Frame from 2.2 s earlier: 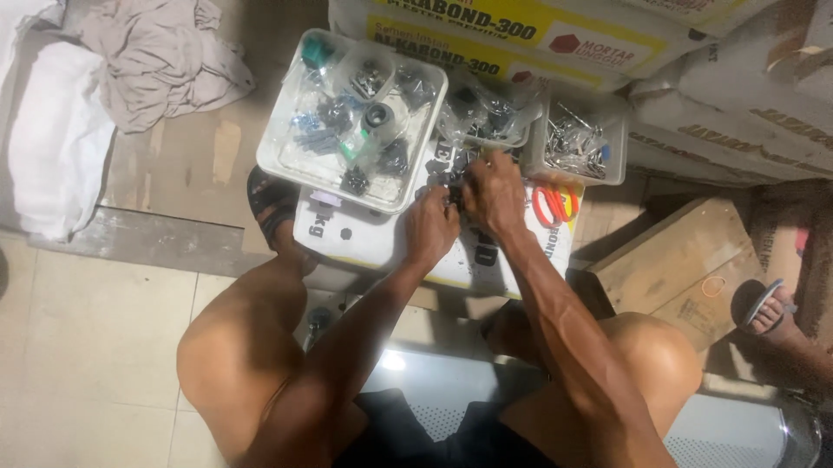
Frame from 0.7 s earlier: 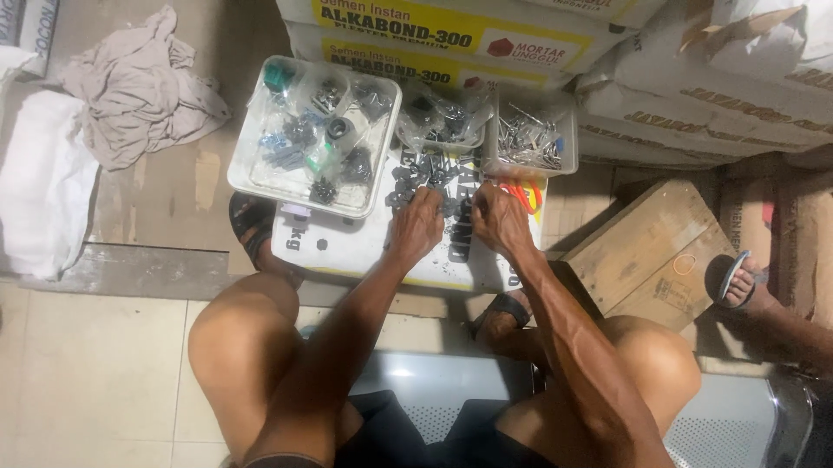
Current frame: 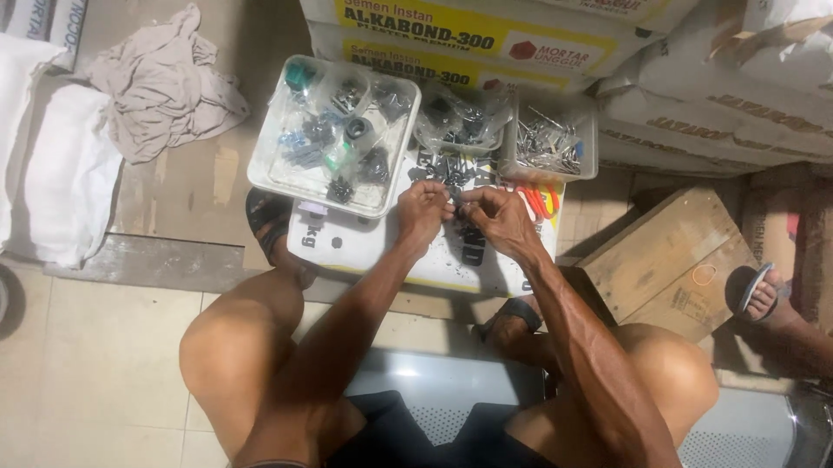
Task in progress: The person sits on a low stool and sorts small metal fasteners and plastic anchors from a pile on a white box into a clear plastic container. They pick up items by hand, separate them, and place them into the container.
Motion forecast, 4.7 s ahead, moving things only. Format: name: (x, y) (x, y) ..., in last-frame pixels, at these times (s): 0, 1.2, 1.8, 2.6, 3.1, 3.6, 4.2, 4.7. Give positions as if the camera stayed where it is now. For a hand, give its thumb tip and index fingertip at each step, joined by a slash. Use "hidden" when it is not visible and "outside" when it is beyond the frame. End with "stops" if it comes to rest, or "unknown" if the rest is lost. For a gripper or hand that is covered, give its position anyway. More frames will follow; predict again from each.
left hand: (444, 195)/(445, 189) (446, 176)/(451, 171) (449, 184)/(454, 182) (459, 181)/(465, 179) (475, 174)/(482, 173) (501, 188)/(499, 150) (502, 194)/(502, 170) (497, 182)/(501, 169)
right hand: (468, 210)/(456, 196) (475, 190)/(484, 160) (477, 182)/(482, 180) (474, 181)/(481, 187) (464, 217)/(485, 203) (500, 201)/(502, 188) (494, 206)/(497, 193) (509, 207)/(505, 197)

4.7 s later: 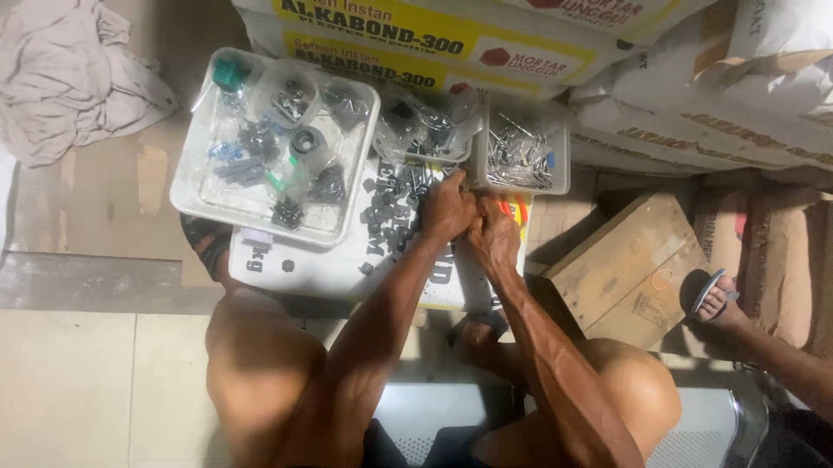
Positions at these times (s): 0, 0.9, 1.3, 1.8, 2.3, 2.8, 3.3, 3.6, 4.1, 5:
left hand: (466, 196)/(469, 180) (460, 208)/(459, 215) (452, 237)/(451, 235) (436, 236)/(436, 244) (419, 228)/(419, 233) (428, 226)/(424, 223) (421, 234)/(420, 234) (414, 228)/(411, 233) (421, 218)/(423, 211) (405, 217)/(414, 215)
right hand: (478, 221)/(474, 210) (480, 218)/(470, 211) (457, 204)/(447, 183) (452, 208)/(456, 202) (458, 206)/(461, 215) (466, 200)/(465, 206) (518, 214)/(517, 212) (509, 218)/(508, 220) (444, 242)/(443, 245) (418, 226)/(418, 206)

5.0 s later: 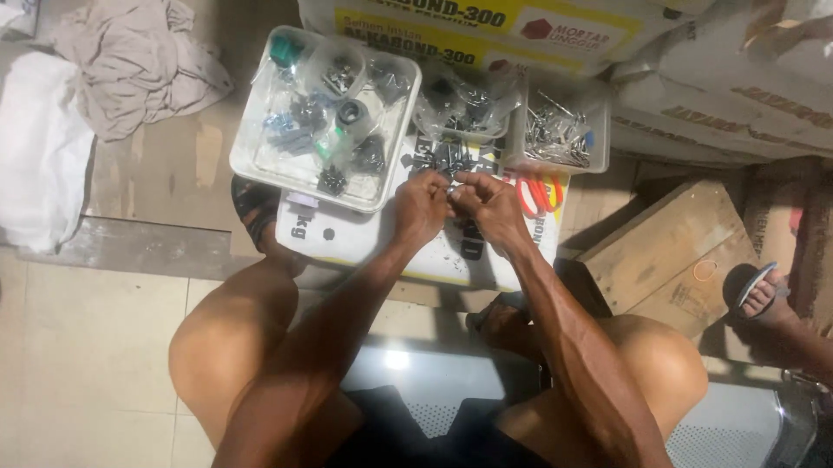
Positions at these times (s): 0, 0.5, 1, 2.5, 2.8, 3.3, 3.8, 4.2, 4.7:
red-handled scissors: (536, 194) (536, 194) (536, 194) (525, 224) (522, 226) (546, 243) stops
left hand: (440, 191)/(449, 189) (441, 182)/(446, 184) (439, 189)/(439, 195) (531, 168)/(537, 169) (527, 162)/(539, 160) (459, 201)/(455, 203) (470, 215)/(467, 215) (466, 213)/(467, 215) (472, 197)/(465, 180)
right hand: (454, 196)/(455, 177) (457, 187)/(451, 181) (494, 229)/(499, 210) (525, 233)/(534, 242) (528, 222)/(537, 235) (508, 221)/(506, 214) (490, 225)/(493, 223) (538, 207)/(534, 209) (502, 223)/(502, 201)

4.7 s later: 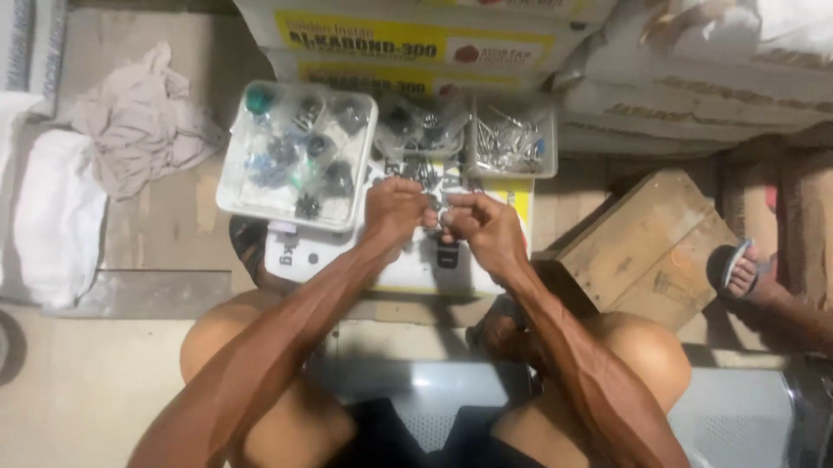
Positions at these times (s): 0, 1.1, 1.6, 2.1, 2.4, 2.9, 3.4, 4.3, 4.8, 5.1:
left hand: (425, 202)/(419, 189) (407, 194)/(413, 185) (415, 195)/(425, 190) (408, 202)/(414, 193) (410, 224)/(417, 221) (435, 220)/(435, 224) (414, 193)/(418, 190) (421, 189)/(429, 185) (423, 211)/(431, 210) (425, 231)/(430, 226)
right hand: (448, 220)/(447, 201) (422, 211)/(416, 203) (423, 206)/(418, 200) (431, 200)/(437, 196) (456, 195)/(454, 195) (458, 234)/(457, 215) (450, 194)/(442, 184) (430, 201)/(436, 171) (440, 215)/(444, 209) (466, 203)/(464, 200)

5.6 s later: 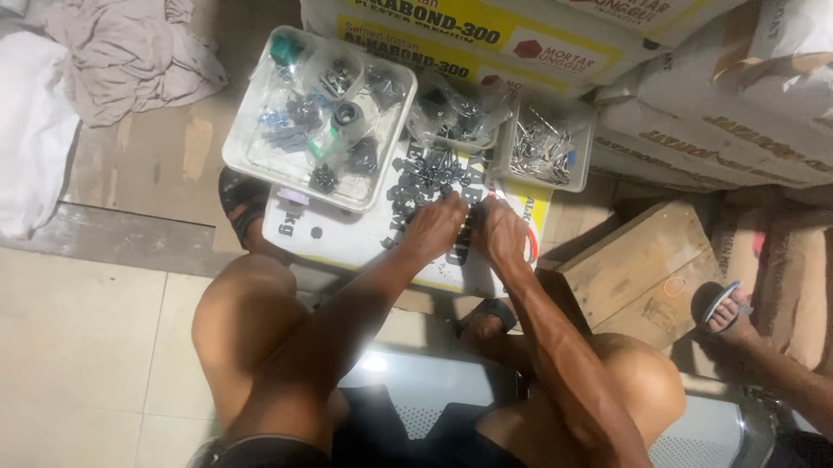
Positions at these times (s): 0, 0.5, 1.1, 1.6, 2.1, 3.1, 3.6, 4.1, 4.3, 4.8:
left hand: (454, 218)/(456, 220) (436, 187)/(442, 177) (446, 202)/(455, 202) (453, 186)/(463, 182) (451, 210)/(451, 213) (443, 193)/(449, 193) (458, 202)/(460, 209) (463, 215)/(458, 216) (503, 186)/(513, 166) (514, 185)/(521, 182)
right hand: (477, 234)/(483, 217) (460, 206)/(458, 206) (459, 209)/(455, 207) (470, 196)/(468, 180) (494, 222)/(494, 217) (472, 220)/(464, 203) (471, 219)/(467, 209) (468, 223)/(474, 216) (496, 208)/(508, 198) (504, 213)/(517, 206)

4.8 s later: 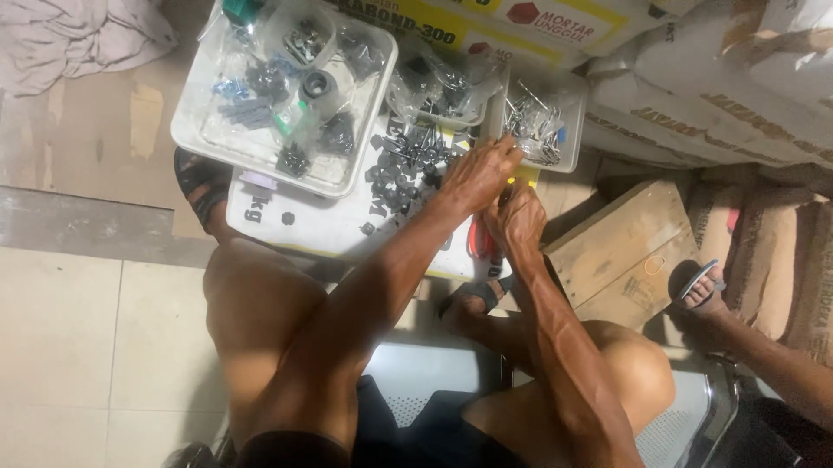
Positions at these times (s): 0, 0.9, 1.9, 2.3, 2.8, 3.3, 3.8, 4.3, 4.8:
left hand: (505, 168)/(512, 165) (419, 210)/(414, 212) (452, 196)/(463, 188) (433, 191)/(437, 196) (435, 192)/(440, 198) (443, 187)/(444, 194) (430, 190)/(430, 183) (426, 185)/(428, 191) (463, 198)/(471, 197)
right hand: (494, 198)/(507, 190) (458, 202)/(460, 193) (469, 190)/(461, 188) (462, 190)/(459, 188) (455, 196)/(453, 196) (453, 207)/(455, 201) (482, 220)/(474, 208) (450, 210)/(454, 193) (502, 196)/(494, 185)

